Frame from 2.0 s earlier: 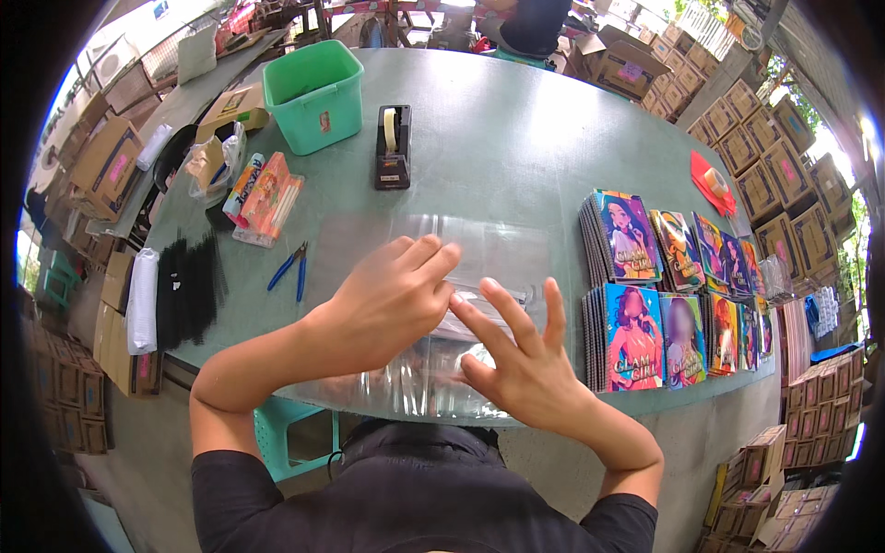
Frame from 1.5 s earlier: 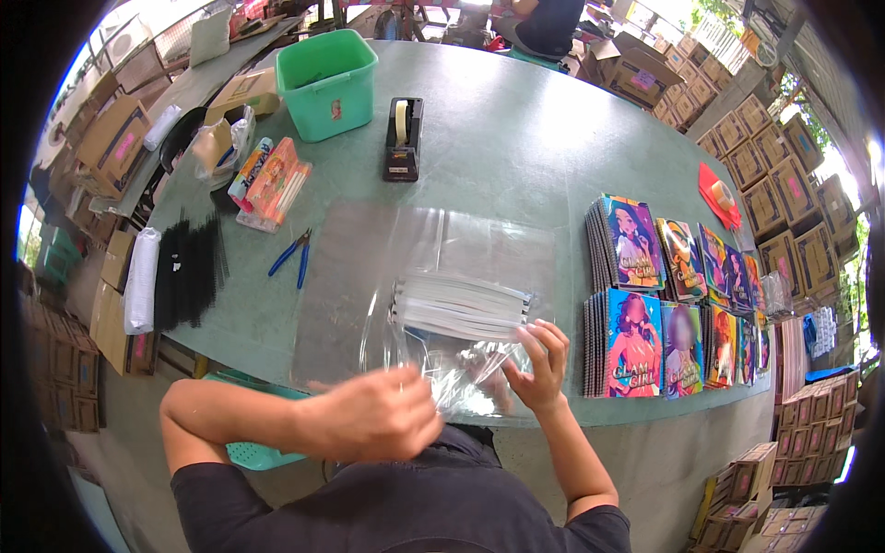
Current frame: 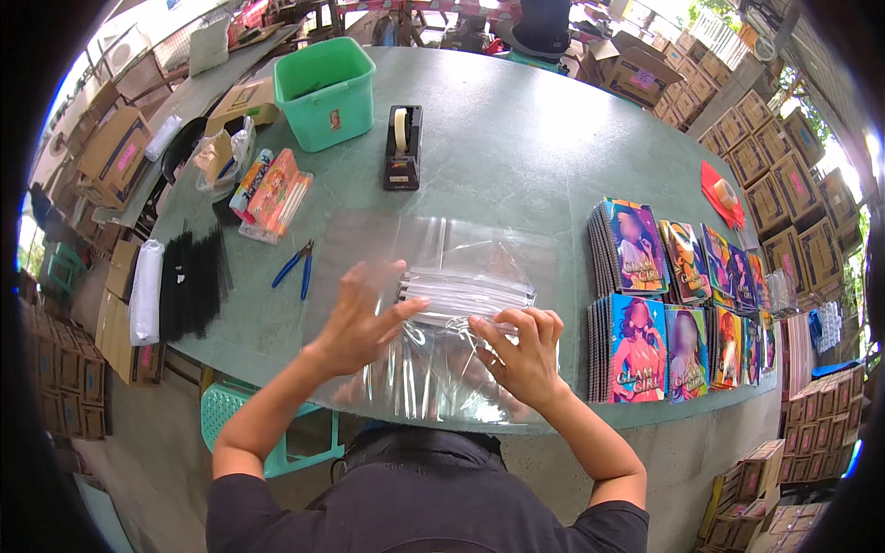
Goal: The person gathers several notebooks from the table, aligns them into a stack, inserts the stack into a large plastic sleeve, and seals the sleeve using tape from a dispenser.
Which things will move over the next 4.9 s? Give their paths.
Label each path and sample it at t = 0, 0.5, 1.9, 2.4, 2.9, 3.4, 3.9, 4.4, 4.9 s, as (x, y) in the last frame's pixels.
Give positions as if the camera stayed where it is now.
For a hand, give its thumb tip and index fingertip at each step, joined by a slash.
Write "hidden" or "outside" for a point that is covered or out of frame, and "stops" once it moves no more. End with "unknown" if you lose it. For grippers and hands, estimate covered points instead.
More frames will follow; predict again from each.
plastic-wrapped notebook bundle: (466, 303) (464, 300) (462, 305) (463, 318) (469, 303) (461, 297) (453, 382) (762, 366) (794, 278)
left hand: (406, 323)/(423, 302) (461, 335)/(443, 246) (446, 349)/(446, 349) (396, 144)/(393, 156) (382, 167)/(372, 180) (443, 333)/(430, 348) (451, 451)/(415, 403) (708, 467)/(725, 437) (756, 378)/(762, 356)
right hand: (479, 351)/(473, 324) (463, 325)/(488, 312) (484, 329)/(458, 298) (490, 351)/(454, 313) (491, 334)/(457, 295) (495, 334)/(455, 301) (498, 385)/(461, 396) (765, 369)/(756, 345) (794, 292)/(793, 296)

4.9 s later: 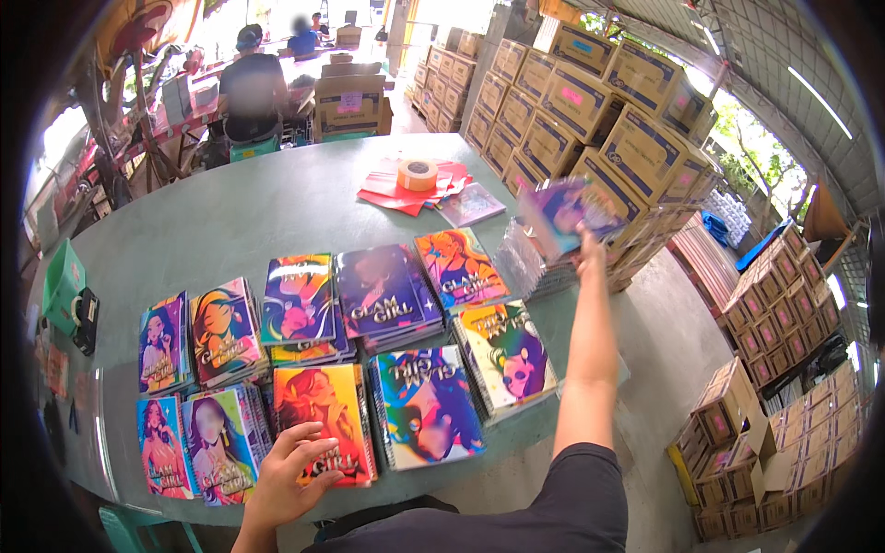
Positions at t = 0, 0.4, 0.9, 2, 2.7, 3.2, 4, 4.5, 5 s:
stack of blue and pink spiral notebooks: hidden hidden hidden (323, 427) (327, 402) (440, 388) (425, 393) (535, 375) (537, 368)
left hand: (345, 481)/(334, 444) (358, 452)/(350, 416) (142, 370)/(132, 379) (269, 432)/(264, 424) (225, 429)/(203, 415) (251, 413)/(252, 396) (335, 313)/(324, 282) (477, 339)/(470, 310) (522, 343)/(507, 325)
right hand: (583, 234)/(590, 240) (581, 238)/(590, 247) (599, 229)/(602, 221) (346, 398)/(337, 399) (346, 406)/(346, 386) (470, 380)/(460, 368) (454, 396)/(449, 379) (571, 353)/(554, 347) (568, 359)/(549, 352)

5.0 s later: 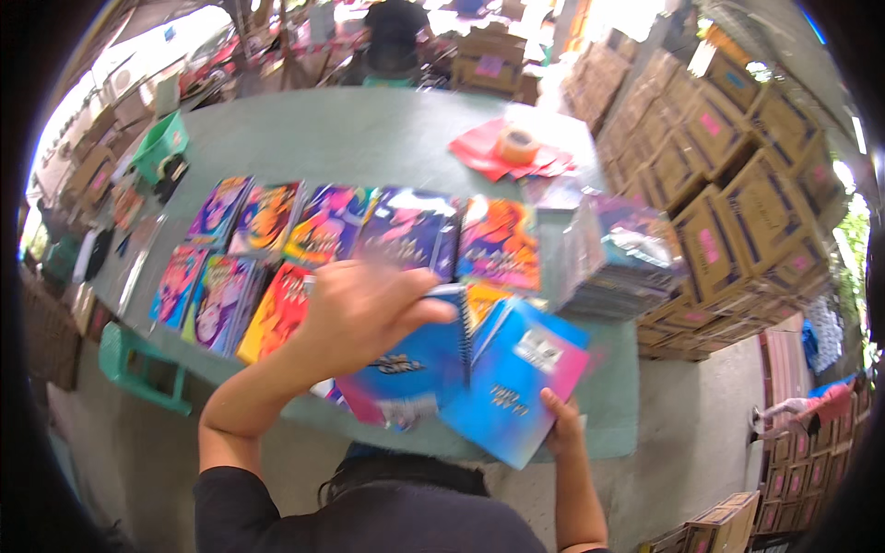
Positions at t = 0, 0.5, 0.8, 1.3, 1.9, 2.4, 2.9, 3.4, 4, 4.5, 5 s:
stack of blue and pink spiral notebooks: (514, 380) (534, 388) (543, 389) (534, 399) (534, 407) (575, 504) (151, 412) (100, 326) (99, 261) (104, 263) (123, 269)
left hand: (448, 326)/(441, 296) (393, 241)/(360, 214) (443, 235)/(446, 223) (485, 246)/(466, 206) (533, 338)/(529, 313) (436, 250)/(454, 214) (134, 406)/(146, 386) (98, 344)/(94, 324) (96, 274)/(108, 251) (105, 289)/(102, 247) (132, 299)/(137, 272)
right hand: (551, 387)/(542, 370) (559, 408)/(559, 385) (584, 407)/(571, 389) (554, 425)/(559, 398) (552, 438)/(545, 420) (579, 533)/(582, 500) (178, 411)/(184, 409) (108, 329)/(120, 318) (110, 276)/(129, 246) (106, 283)/(131, 252) (120, 290)/(131, 261)

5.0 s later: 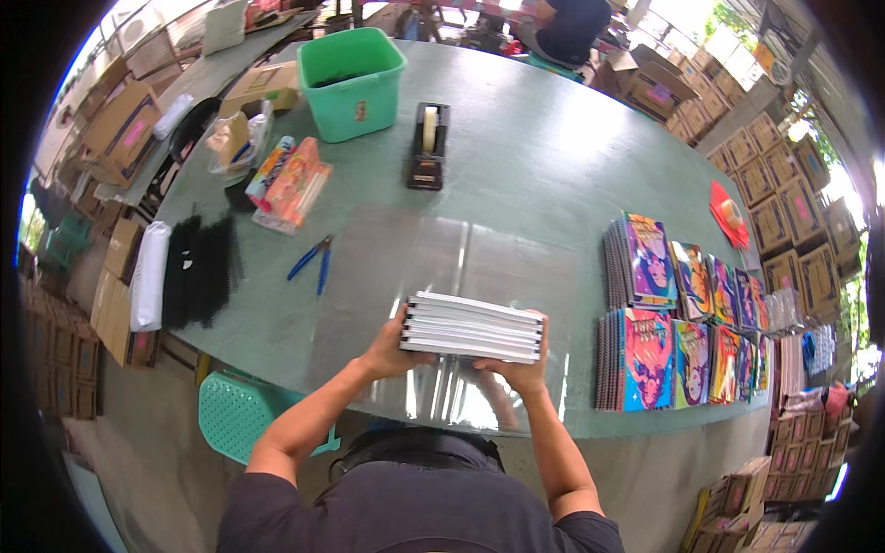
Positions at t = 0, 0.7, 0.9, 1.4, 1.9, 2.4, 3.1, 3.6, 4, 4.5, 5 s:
stack of blue and pink spiral notebooks: (473, 329) (499, 319) (473, 309) stops
clear plastic wrapping sheet: (467, 321) (467, 321) (467, 321) (467, 321) (467, 321) (479, 326) (495, 327) (494, 328) (474, 326) (476, 318) (475, 316)
left hand: (430, 365)/(423, 310) (436, 375)/(437, 321) (440, 371)/(442, 340) (448, 371)/(442, 344) (389, 332)/(373, 300) (382, 331)/(374, 304) (555, 383)/(542, 379) (536, 410)/(528, 409) (447, 284)/(432, 258) (510, 299)/(521, 252) (510, 243)/(513, 238)
right hand: (467, 370)/(517, 315) (489, 368)/(498, 337) (477, 353)/(493, 342) (488, 349)/(507, 344) (551, 326)/(560, 309) (555, 331)/(557, 318) (554, 350)/(547, 362) (538, 323)/(540, 322) (488, 324)/(499, 332) (459, 337)/(469, 335) (464, 380)/(463, 351)

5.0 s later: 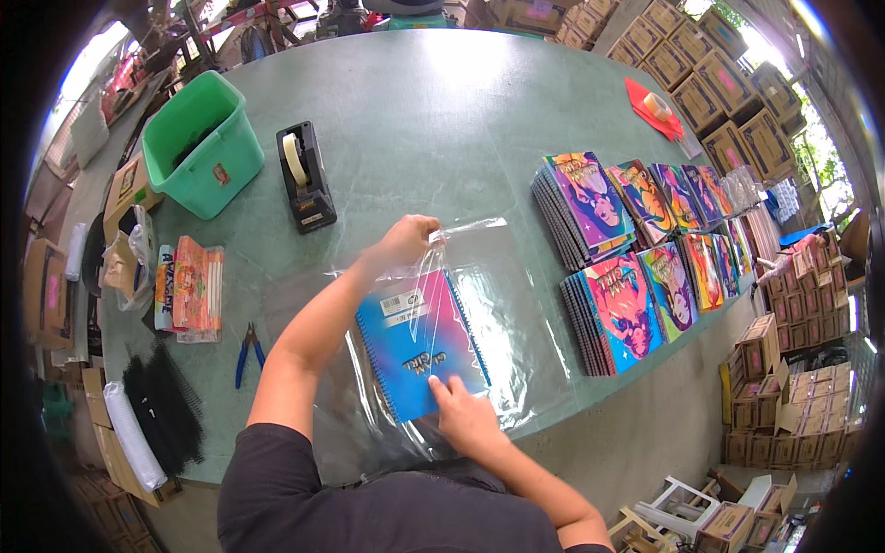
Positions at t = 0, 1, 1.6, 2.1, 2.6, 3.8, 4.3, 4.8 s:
stack of blue and pink spiral notebooks: (422, 343) (422, 343) (422, 343) (422, 343) (422, 343) (423, 342) (467, 341) (461, 331)
clear plastic wrapping sheet: (431, 339) (402, 371) (429, 348) (436, 350) (432, 350) (433, 346) (480, 353) (495, 361)
left hand: (438, 242)/(439, 234) (352, 381)/(357, 385) (438, 356)/(426, 354) (440, 356)/(427, 358) (310, 195)/(301, 204) (398, 317)/(363, 305) (430, 397)/(415, 303) (457, 443)/(471, 388)
right hand: (448, 409)/(434, 381) (446, 378)/(412, 300) (445, 324)/(420, 263) (444, 255)/(422, 214) (445, 338)/(449, 332) (452, 334)/(481, 271) (510, 373)/(497, 279) (504, 370)/(540, 313)

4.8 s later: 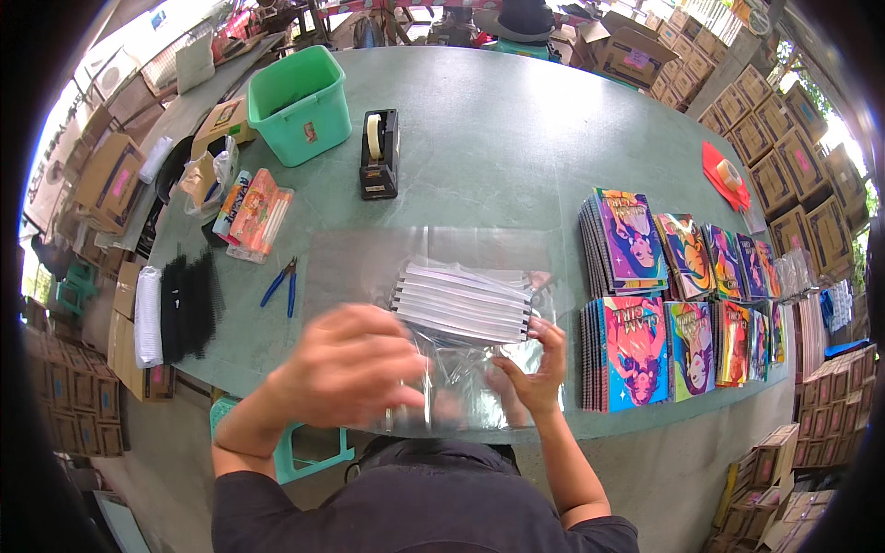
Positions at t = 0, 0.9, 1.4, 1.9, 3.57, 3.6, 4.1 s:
left hand: (413, 387)/(431, 317) (450, 328)/(457, 306) (439, 384)/(439, 374) (421, 327)/(419, 316) (448, 306)/(452, 277) (451, 302)/(456, 276) (439, 353)/(452, 344)
right hand: (494, 360)/(542, 316) (485, 358)/(506, 335) (499, 350)/(529, 327) (481, 349)/(467, 326) (481, 324)/(504, 271) (483, 324)/(499, 273) (495, 362)/(483, 322)

